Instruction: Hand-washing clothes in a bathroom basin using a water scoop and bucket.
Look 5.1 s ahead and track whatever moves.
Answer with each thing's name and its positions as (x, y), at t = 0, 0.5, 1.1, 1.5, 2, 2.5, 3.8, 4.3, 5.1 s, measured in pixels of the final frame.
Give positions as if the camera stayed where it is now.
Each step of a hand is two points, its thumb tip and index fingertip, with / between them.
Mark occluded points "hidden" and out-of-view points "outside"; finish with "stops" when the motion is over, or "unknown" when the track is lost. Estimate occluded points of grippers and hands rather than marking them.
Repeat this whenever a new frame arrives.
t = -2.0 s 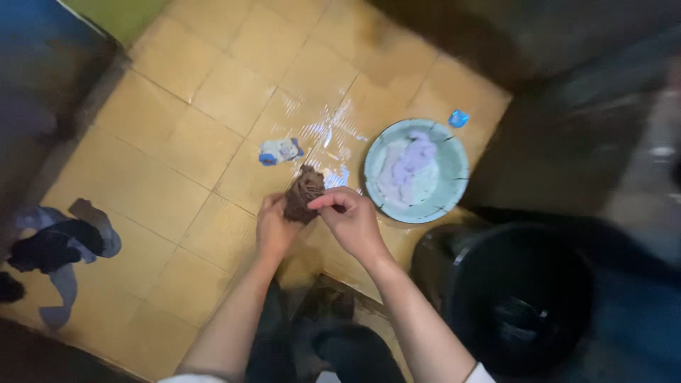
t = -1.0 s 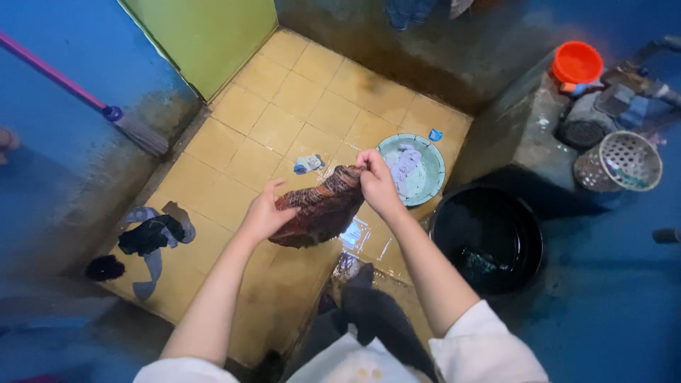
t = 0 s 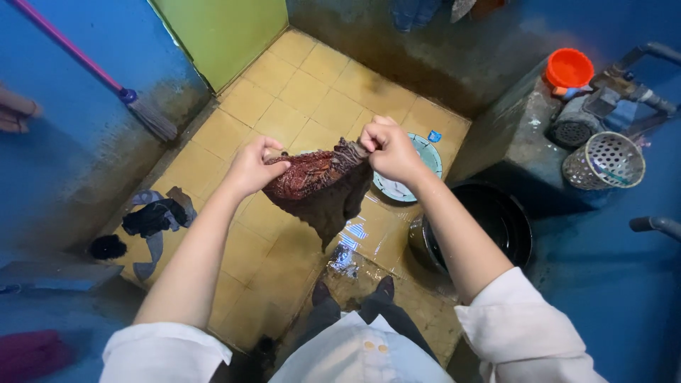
brown patterned cloth: (321, 186) (323, 191) (310, 179) (336, 187) (351, 178) (340, 166) (345, 172) (381, 193) (400, 224)
black water scoop with teal rim: (471, 246) (471, 246) (471, 246) (471, 246) (471, 246) (471, 246) (471, 246) (471, 246) (464, 213)
left hand: (286, 161)/(277, 149) (327, 167)/(319, 162) (307, 170)/(300, 159) (333, 185)/(326, 175) (334, 148)/(325, 149) (329, 137)/(304, 132) (317, 151)/(338, 149) (346, 176)/(367, 169) (387, 214)/(391, 219)
right hand: (378, 152)/(376, 147) (361, 162)/(367, 156) (316, 151)/(302, 146) (365, 163)/(354, 157) (386, 154)/(372, 134) (425, 98)/(419, 83) (360, 242)/(357, 230) (453, 240)/(448, 242) (451, 226)/(466, 231)

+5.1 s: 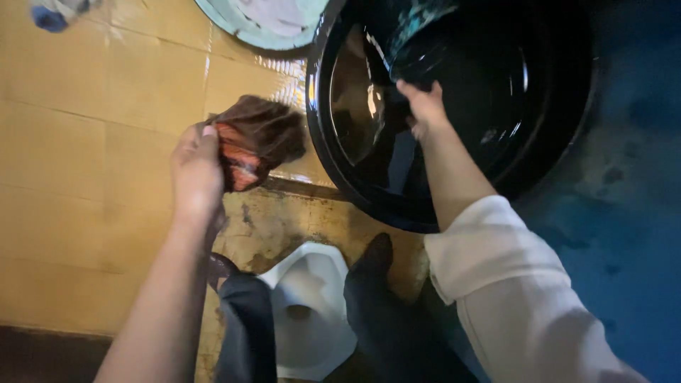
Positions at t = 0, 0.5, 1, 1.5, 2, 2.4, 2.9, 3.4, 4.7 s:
brown patterned cloth: (255, 138) (273, 143) (256, 143) (116, 165) outside hidden hidden hidden hidden
black water scoop with teal rim: (424, 43) (395, 65) (400, 84) (217, 13) hidden hidden hidden hidden hidden
left hand: (208, 126)/(222, 136) (244, 130)/(257, 136) (227, 131)/(244, 137) (78, 111)/(117, 135) unknown
right hand: (399, 84)/(433, 83) (401, 117)/(422, 97) (405, 123)/(399, 134) (268, 152)/(287, 141) unknown

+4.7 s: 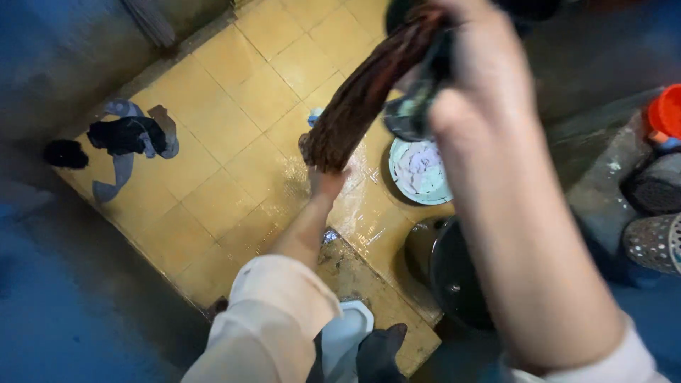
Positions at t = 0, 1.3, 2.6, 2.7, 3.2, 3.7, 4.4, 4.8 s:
brown patterned cloth: (356, 98) (358, 176) (365, 193) (369, 198) (375, 200) (389, 209) (382, 196) (369, 186)
black water scoop with teal rim: (436, 43) (401, 129) (496, 246) (492, 263) (445, 248) (466, 228) (418, 177) (414, 172)
left hand: (351, 169)/(337, 150) (333, 169)/(345, 149) (356, 190)/(357, 178) (356, 190)/(354, 183) (358, 197)/(360, 189) (382, 201)/(379, 195) (384, 187)/(380, 186) (376, 178)/(367, 177)
right hand: outside (373, 169)/(386, 150) (472, 259)/(476, 264) (470, 275)/(478, 277) (438, 262)/(448, 269) (447, 245)/(447, 249) (412, 178)/(419, 181) (406, 173)/(422, 182)

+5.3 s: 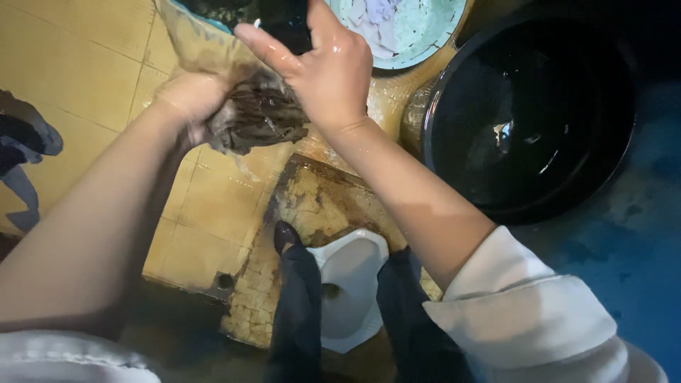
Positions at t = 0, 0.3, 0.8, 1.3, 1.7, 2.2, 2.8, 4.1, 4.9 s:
brown patterned cloth: (259, 112) (255, 106) (228, 101) (253, 97) (272, 93) (312, 76) (337, 97) (250, 73) (235, 78)
black water scoop with teal rim: (250, 15) (227, 20) (188, 24) (258, 21) (510, 64) (493, 165) (501, 126) outside outside
left hand: (253, 59)/(252, 61) (237, 45)/(248, 45) (214, 71)/(217, 69) (228, 62)/(218, 88) (242, 48)/(231, 80) (277, 34)/(273, 55) (311, 52)/(306, 83) (249, 41)/(243, 25) (218, 56)/(202, 62)
right hand: (243, 33)/(302, 16) (231, 40)/outside (229, 67)/(261, 34) (309, 90)/(315, 61) (475, 113)/(497, 105) (465, 183)/(466, 186) (479, 158)/(469, 173) outside (181, 5)/outside

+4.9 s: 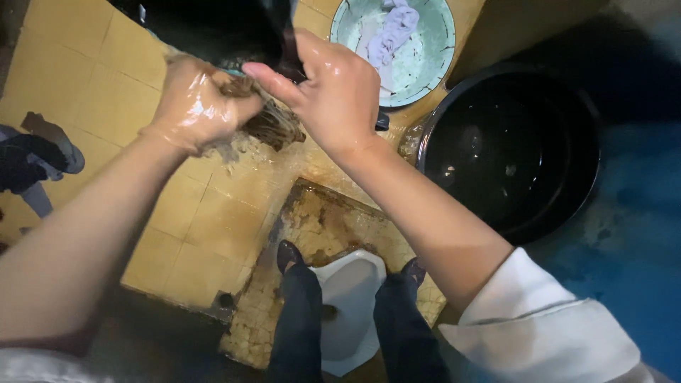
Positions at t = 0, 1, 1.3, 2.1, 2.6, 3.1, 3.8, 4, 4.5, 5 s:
brown patterned cloth: (266, 115) (240, 129) (251, 127) (299, 138) (323, 144) (317, 146) (237, 127) (229, 138) (233, 126) (233, 95)
black water scoop with teal rim: (213, 28) (279, 54) (433, 79) (465, 170) (453, 156) (406, 79) (247, 11) (232, 7) (233, 6) outside
left hand: (256, 98)/(240, 101) (203, 95)/(195, 111) (213, 79)/(205, 90) unknown
right hand: (245, 67)/(286, 51) (313, 103)/(337, 76) (417, 120)/(439, 117) (445, 200)/(448, 201) (458, 182)/(454, 197) (406, 136)/(415, 165) (260, 42)/(289, 43) (244, 36)/(276, 35) (255, 90)/(257, 61) (249, 103)/(286, 40)

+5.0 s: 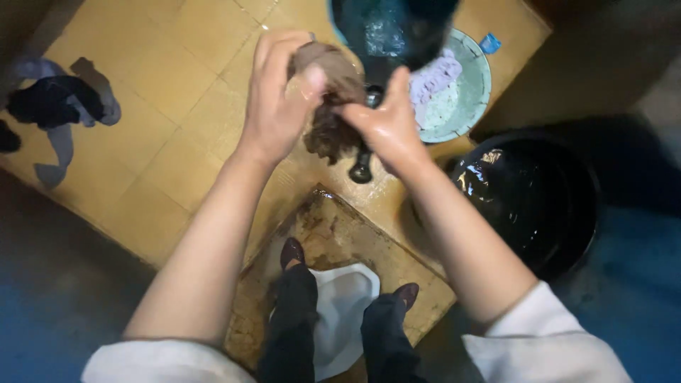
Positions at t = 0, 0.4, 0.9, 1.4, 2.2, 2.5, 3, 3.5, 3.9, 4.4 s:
brown patterned cloth: (332, 98) (361, 85) (381, 106) (338, 116) (358, 143) (358, 148) (361, 160) (379, 161) (352, 132) (314, 119)
black water scoop with teal rim: (392, 30) (404, 22) (507, 34) (440, 125) (520, 207) (491, 225) (463, 196) (468, 146) (402, 84) (361, 63)
left hand: (316, 86)/(307, 67) (357, 157)/(342, 120) (309, 124)/(295, 113) (339, 115)/(322, 85) (358, 135)/(341, 121) (349, 153)/(341, 133) (361, 159)/(347, 144) (389, 165)/(360, 135) (368, 132)/(350, 117) (306, 114)/(298, 91)
right hand: (342, 108)/(384, 65) (361, 91)/(360, 70) (443, 88)/(456, 71) (405, 153)/(421, 149) (488, 231)/(503, 226) (463, 243)/(471, 242) (461, 221)/(455, 232) (452, 174)/(451, 186) (402, 105)/(411, 112) (371, 92)/(388, 95)

